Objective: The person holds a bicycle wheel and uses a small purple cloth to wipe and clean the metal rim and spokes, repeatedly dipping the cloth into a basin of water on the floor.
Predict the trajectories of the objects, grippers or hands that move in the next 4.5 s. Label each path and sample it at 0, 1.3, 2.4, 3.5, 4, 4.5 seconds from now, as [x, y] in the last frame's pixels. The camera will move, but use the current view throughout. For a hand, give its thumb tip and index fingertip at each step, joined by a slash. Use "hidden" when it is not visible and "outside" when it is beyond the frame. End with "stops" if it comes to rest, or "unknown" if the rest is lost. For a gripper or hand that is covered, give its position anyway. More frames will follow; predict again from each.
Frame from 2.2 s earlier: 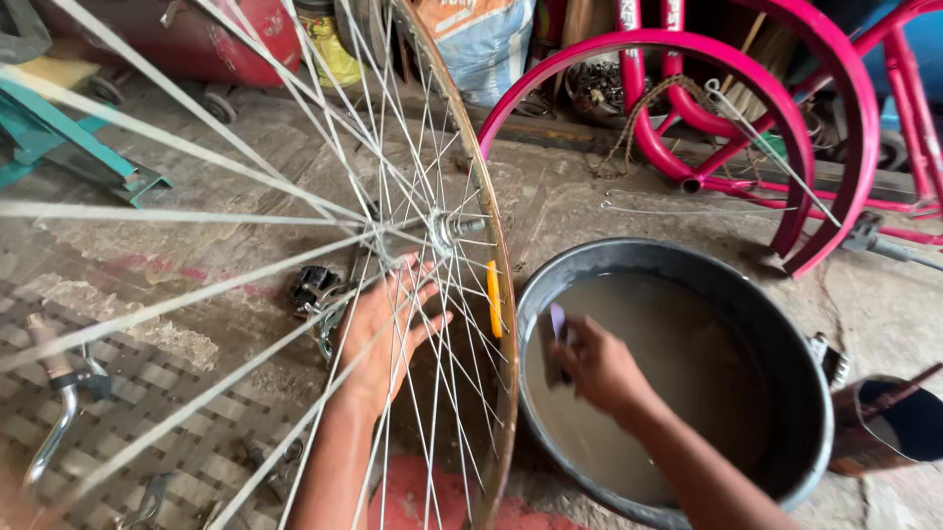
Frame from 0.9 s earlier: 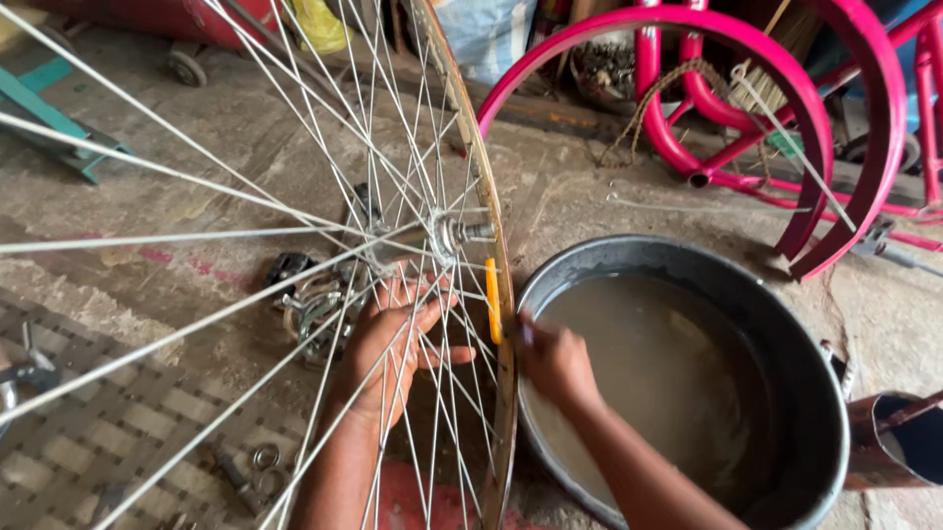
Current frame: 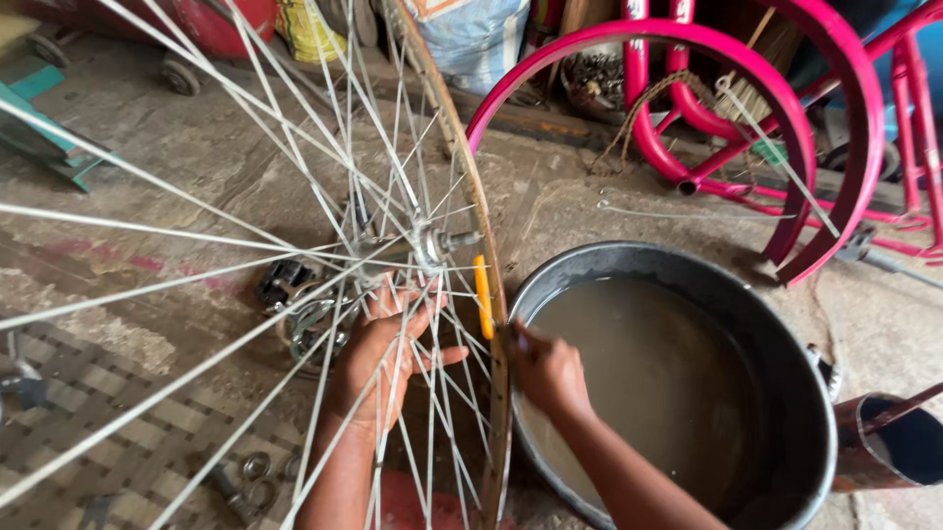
spoked bicycle wheel with orange reflector: [398, 253] [430, 228] [398, 242] [373, 250] [391, 249] [387, 249]
small purple scrub brush: [514, 347] [567, 374] [621, 322] [510, 344] [512, 333] [510, 325]
left hand: [403, 313]/[387, 264] [419, 280]/[429, 250] [426, 299]/[407, 258] [392, 310]/[395, 268] [409, 311]/[406, 268] [409, 311]/[398, 267]
right hand: [507, 342]/[516, 318] [561, 380]/[569, 342] [618, 331]/[622, 302] [502, 351]/[511, 315] [507, 343]/[513, 310] [507, 333]/[511, 301]

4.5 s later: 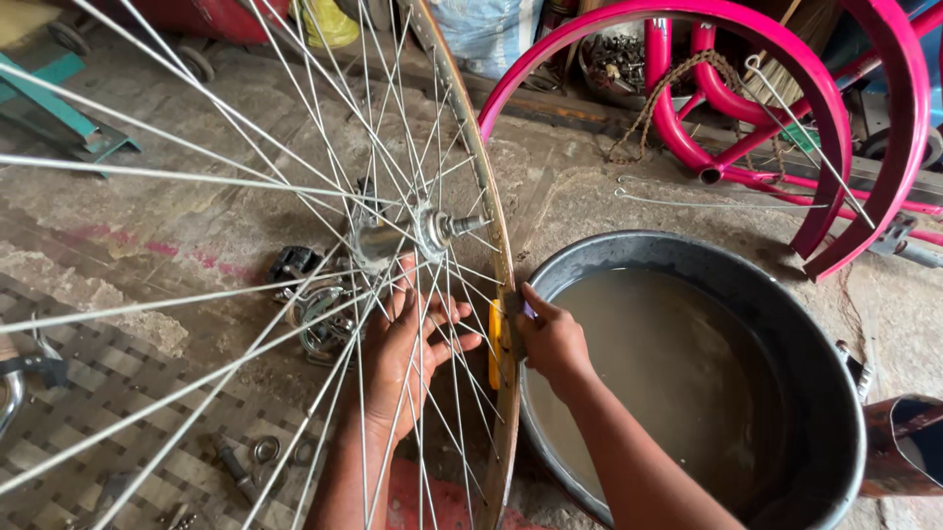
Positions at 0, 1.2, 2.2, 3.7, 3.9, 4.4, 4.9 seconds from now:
spoked bicycle wheel with orange reflector: [398, 237] [421, 217] [426, 217] [415, 217] [412, 219] [421, 221] [430, 216]
small purple scrub brush: [523, 317] [530, 395] [529, 365] [531, 319] [531, 370] [533, 383] [535, 363]
left hand: [419, 300]/[409, 256] [429, 279]/[432, 240] [437, 284]/[433, 241] [435, 281]/[447, 264] [432, 280]/[450, 270] [440, 278]/[454, 262] [449, 271]/[465, 262]
right hand: [520, 324]/[525, 292] [525, 399]/[530, 357] [527, 364]/[533, 329] [528, 330]/[532, 292] [531, 367]/[534, 332] [531, 377]/[533, 335] [529, 360]/[534, 325]

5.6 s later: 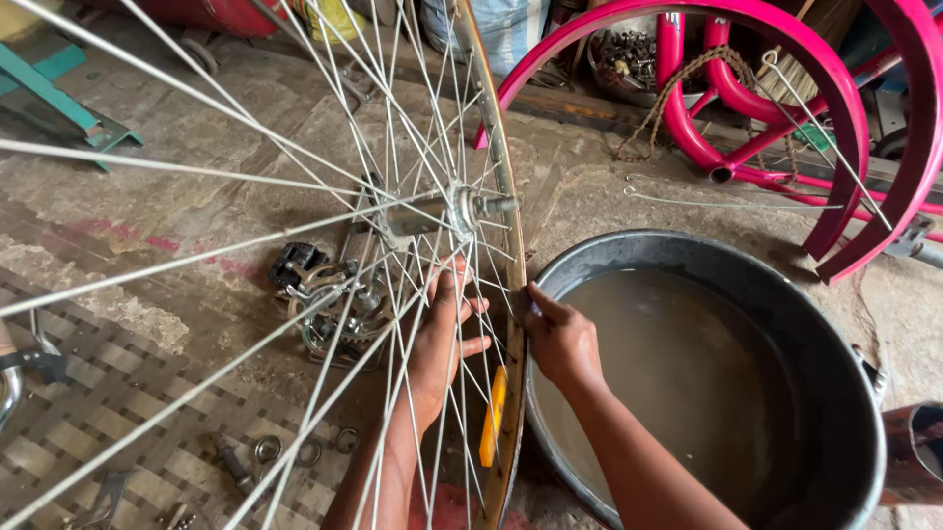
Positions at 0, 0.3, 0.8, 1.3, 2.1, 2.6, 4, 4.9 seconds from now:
spoked bicycle wheel with orange reflector: [423, 216] [426, 216] [421, 216] [415, 217] [412, 223] [418, 221] [414, 229] [408, 233]
small purple scrub brush: [532, 312] [526, 334] [534, 332] [528, 309] [540, 355] [536, 344] [544, 379] [535, 349]
left hand: [443, 278]/[461, 264] [447, 277]/[463, 265] [442, 276]/[454, 260] [439, 280]/[458, 268] [431, 280]/[459, 270] [433, 284]/[456, 267] [439, 327]/[441, 274] [431, 329]/[440, 278]
right hand: [528, 321]/[532, 293] [532, 344]/[534, 319] [527, 319]/[519, 298] [537, 321]/[532, 298] [538, 340]/[541, 307] [538, 353]/[542, 325] [541, 371]/[545, 331] [531, 346]/[534, 309]

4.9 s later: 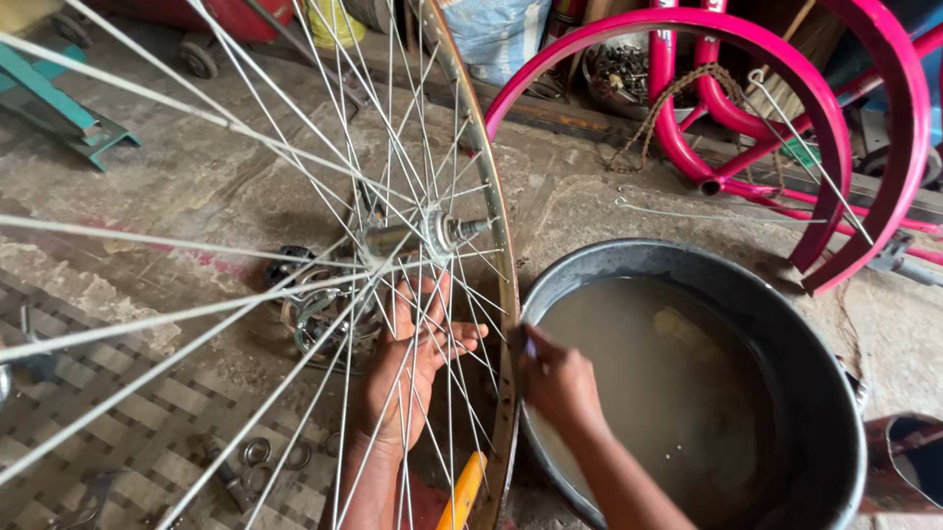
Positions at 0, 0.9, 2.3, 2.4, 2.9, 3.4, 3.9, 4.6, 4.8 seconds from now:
spoked bicycle wheel with orange reflector: [404, 237] [417, 194] [425, 220] [420, 218] [414, 221] [441, 212] [387, 229] [394, 228] [398, 222]
small purple scrub brush: [526, 353] [536, 359] [527, 335] [529, 317] [526, 310] [545, 373] [528, 307] [531, 368] [526, 305]
left hand: [424, 330]/[434, 282] [429, 285]/[411, 248] [455, 300]/[453, 269] [454, 299]/[450, 266] [447, 300]/[443, 267] [409, 299]/[443, 259] [401, 335]/[429, 274] [405, 327]/[440, 277] [406, 319]/[442, 280]
right hand: [522, 351]/[526, 314] [533, 361]/[538, 328] [527, 335]/[535, 312] [528, 322]/[534, 299] [527, 311]/[533, 286] [544, 379]/[556, 343] [527, 321]/[535, 287] [526, 372]/[535, 336] [528, 313]/[533, 281]

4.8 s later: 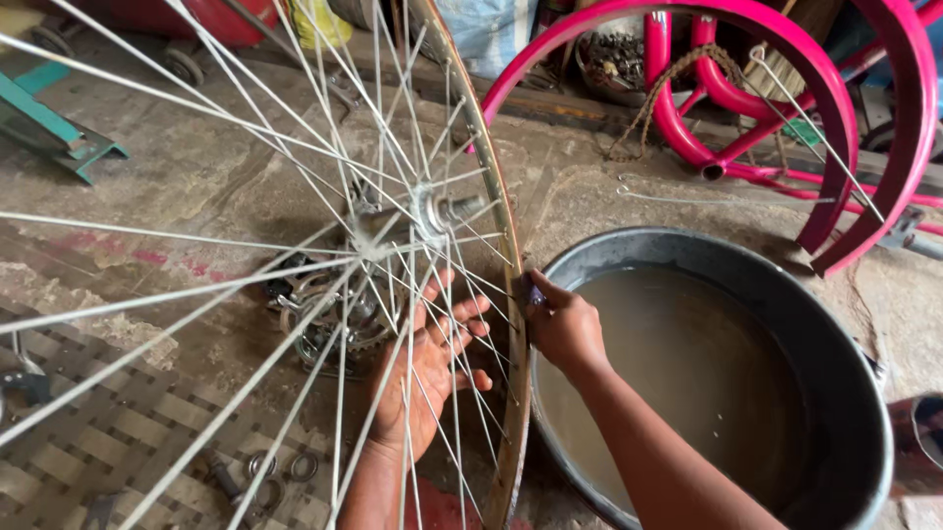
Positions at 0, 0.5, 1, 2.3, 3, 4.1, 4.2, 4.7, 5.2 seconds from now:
spoked bicycle wheel with orange reflector: [399, 221] [398, 225] [439, 181] [481, 186] [397, 214] [396, 210] [404, 206] [408, 183] [406, 211]
small purple scrub brush: [532, 300] [533, 309] [552, 381] [535, 364] [535, 316] [537, 379] [540, 384] [546, 379] [532, 351]
left hand: [412, 320]/[447, 279] [415, 323]/[450, 280] [420, 289]/[432, 255] [522, 338]/[477, 264] [478, 348]/[440, 285] [470, 345]/[435, 289] [468, 346]/[434, 296] [386, 285]/[417, 254] [394, 322]/[441, 257]
right hand: [534, 308]/[538, 275] [533, 311]/[535, 284] [557, 377]/[554, 339] [532, 367]/[537, 332] [530, 321]/[536, 296] [537, 378]/[543, 341] [551, 383]/[555, 350] [547, 392]/[556, 353] [529, 340]/[534, 320]

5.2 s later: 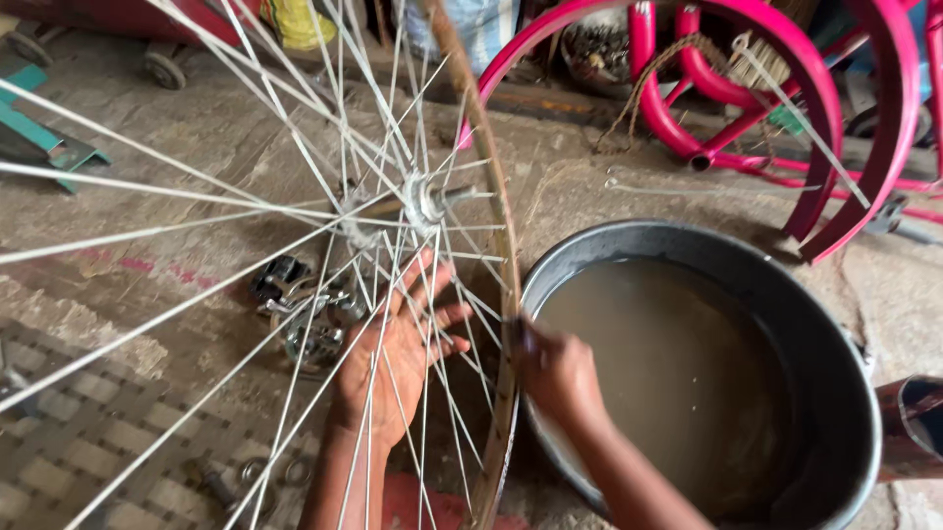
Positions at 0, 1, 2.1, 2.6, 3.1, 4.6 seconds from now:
spoked bicycle wheel with orange reflector: [387, 209] [374, 219] [388, 212] [407, 204] [378, 206] [388, 212]
small purple scrub brush: [523, 346] [521, 362] [520, 376] [518, 370] [524, 407] [523, 346]
left hand: [378, 320]/[426, 254] [373, 306]/[425, 268] [384, 310]/[438, 267] [394, 271]/[378, 242] [425, 285]/[407, 243] [413, 279]/[423, 250]
right hand: [519, 335]/[524, 315] [518, 361]/[516, 325] [533, 388]/[529, 359] [519, 368]/[511, 336] [531, 410]/[516, 374] [528, 349]/[517, 319]

